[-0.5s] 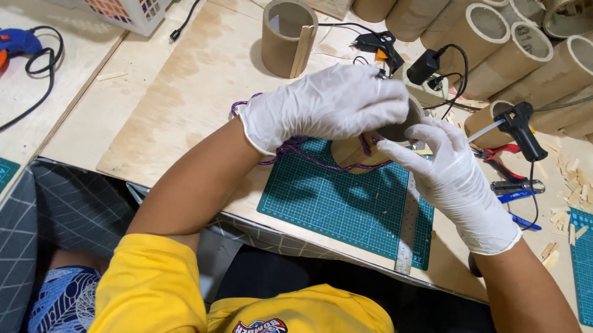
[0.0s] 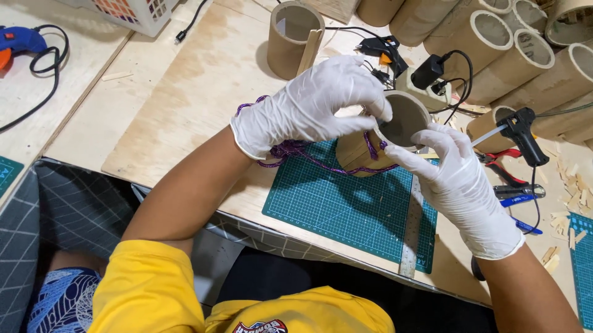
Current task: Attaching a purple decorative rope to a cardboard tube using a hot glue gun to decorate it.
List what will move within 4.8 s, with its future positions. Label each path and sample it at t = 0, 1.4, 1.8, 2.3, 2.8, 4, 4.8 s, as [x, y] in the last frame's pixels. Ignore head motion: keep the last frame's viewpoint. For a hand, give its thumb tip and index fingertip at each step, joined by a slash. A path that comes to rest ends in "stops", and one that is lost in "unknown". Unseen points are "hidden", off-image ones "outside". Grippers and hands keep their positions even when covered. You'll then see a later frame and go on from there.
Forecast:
purple decorative rope: [298, 153] [306, 151] [295, 150] [275, 116] [287, 121] [317, 129] [302, 126]
cardboard tube clad with wooden sticks: [382, 135] [386, 135] [381, 131] [394, 132] [400, 136] [415, 138] [407, 137]
left hand: [376, 124]/[387, 118] [382, 110]/[388, 105] [364, 107]/[375, 106] [390, 145]/[388, 142] [392, 147]/[386, 140] [397, 142]/[399, 143] [390, 141]/[392, 139]
right hand: [431, 153]/[392, 148] [444, 157]/[387, 147] [437, 151]/[387, 145] [425, 151]/[390, 148] [411, 156]/[418, 138] [418, 156]/[435, 130] [413, 157]/[430, 130]

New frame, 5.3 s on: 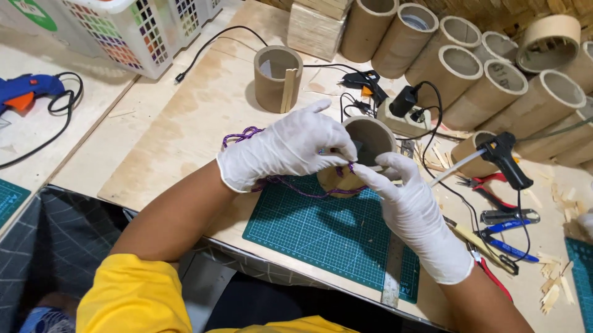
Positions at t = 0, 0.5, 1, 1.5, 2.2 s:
purple decorative rope: [283, 181] [269, 168] [270, 173] [268, 171] [264, 171]
left hand: [350, 166]/[349, 160] [336, 102]/[357, 91] [345, 165]/[350, 157] [347, 156]/[352, 156] [333, 144]/[347, 143]

